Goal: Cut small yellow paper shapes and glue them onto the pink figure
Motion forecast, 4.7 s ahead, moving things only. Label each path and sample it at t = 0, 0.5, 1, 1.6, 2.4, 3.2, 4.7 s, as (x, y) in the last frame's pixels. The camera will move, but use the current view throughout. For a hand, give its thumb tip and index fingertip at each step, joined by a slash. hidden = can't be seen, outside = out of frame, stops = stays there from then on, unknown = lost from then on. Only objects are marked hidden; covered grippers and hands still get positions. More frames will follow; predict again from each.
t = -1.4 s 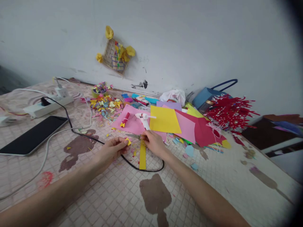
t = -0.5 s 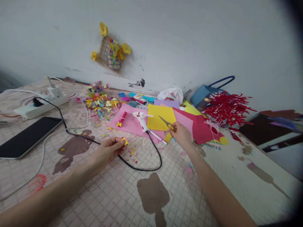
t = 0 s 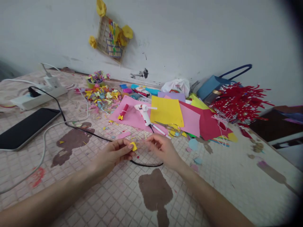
gold-handled scissors: (176, 131) (176, 131) (176, 131) (176, 131) (169, 127) (148, 144) (145, 150)
small folded yellow paper piece: (134, 146) (136, 151) (137, 149) (138, 151) (135, 146) (138, 153) (133, 145)
left hand: (134, 146)/(132, 147) (138, 152)/(137, 150) (137, 150)/(134, 151) (137, 153)/(135, 157) (137, 149)/(132, 151) (139, 153)/(135, 158) (134, 145)/(131, 149)
right hand: (148, 142)/(147, 143) (138, 150)/(141, 156) (144, 147)/(146, 154) (141, 149)/(141, 156) (172, 129)/(174, 129) (139, 151)/(142, 155) (146, 152)/(143, 164)

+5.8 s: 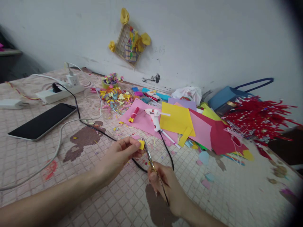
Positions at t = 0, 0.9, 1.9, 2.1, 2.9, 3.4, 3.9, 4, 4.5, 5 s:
gold-handled scissors: (152, 165) (152, 165) (152, 165) (153, 165) (154, 164) (152, 165) (152, 164) (151, 165) (152, 165) (159, 159)
small folded yellow paper piece: (141, 144) (141, 145) (141, 145) (141, 145) (141, 144) (141, 144) (141, 144) (141, 144) (141, 144) (148, 158)
left hand: (141, 145)/(140, 149) (142, 144)/(140, 149) (142, 144)/(139, 148) (142, 144)/(139, 148) (142, 143)/(139, 146) (142, 144)/(140, 148) (141, 144)/(139, 148) (141, 144)/(139, 148) (141, 144)/(139, 148) (146, 156)/(148, 159)
right hand: (150, 172)/(153, 183) (147, 171)/(153, 183) (148, 171)/(154, 183) (148, 171)/(155, 182) (155, 168)/(154, 184) (151, 172)/(152, 184) (145, 172)/(152, 184) (145, 172)/(152, 184) (146, 171)/(152, 183) (155, 161)/(149, 174)

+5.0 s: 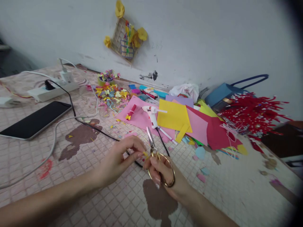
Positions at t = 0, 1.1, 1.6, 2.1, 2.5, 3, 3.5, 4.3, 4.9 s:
gold-handled scissors: (156, 155) (157, 157) (152, 161) stops
small folded yellow paper piece: (145, 154) (143, 148) (139, 141) stops
left hand: (142, 152)/(144, 156) (144, 149)/(140, 152) (140, 141)/(137, 145) (141, 142)/(137, 146) (141, 142)/(137, 146) stops
right hand: (152, 157)/(146, 170) (156, 157)/(151, 171) (148, 164)/(151, 178) (148, 166)/(155, 180) (147, 167)/(156, 179) (148, 166)/(156, 179) (147, 165)/(155, 179) (145, 169)/(156, 179) (151, 164)/(154, 179)

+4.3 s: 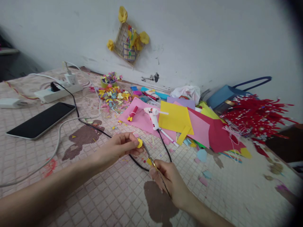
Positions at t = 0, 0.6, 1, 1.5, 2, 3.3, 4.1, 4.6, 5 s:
right hand: (147, 170)/(157, 181) (152, 165)/(155, 181) (150, 167)/(153, 180) (146, 167)/(153, 180) (144, 167)/(151, 181) (144, 166)/(150, 180) (144, 167)/(151, 179) (144, 167)/(150, 180) (147, 164)/(150, 177)

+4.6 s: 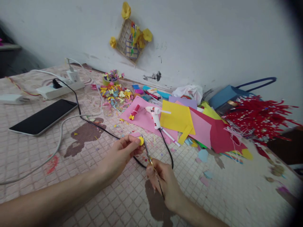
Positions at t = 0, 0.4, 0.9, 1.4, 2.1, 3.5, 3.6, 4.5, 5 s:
gold-handled scissors: (151, 161) (153, 159) (162, 153) (163, 151) (162, 152) (155, 161) (155, 162) (155, 157) (160, 156)
small folded yellow paper piece: (141, 141) (141, 141) (149, 158) (151, 158) (148, 155) (142, 139) (142, 139) (143, 142) (142, 140)
left hand: (142, 140)/(140, 145) (143, 141)/(140, 145) (150, 156)/(151, 159) (151, 157)/(153, 157) (150, 155)/(146, 159) (142, 139)/(139, 142) (142, 140)/(139, 143) (144, 142)/(141, 145) (142, 140)/(140, 143)
right hand: (145, 166)/(151, 179) (149, 162)/(152, 175) (153, 158)/(152, 162) (154, 158)/(154, 163) (154, 156)/(154, 163) (149, 167)/(157, 177) (148, 167)/(157, 177) (154, 160)/(155, 173) (158, 160)/(159, 173)

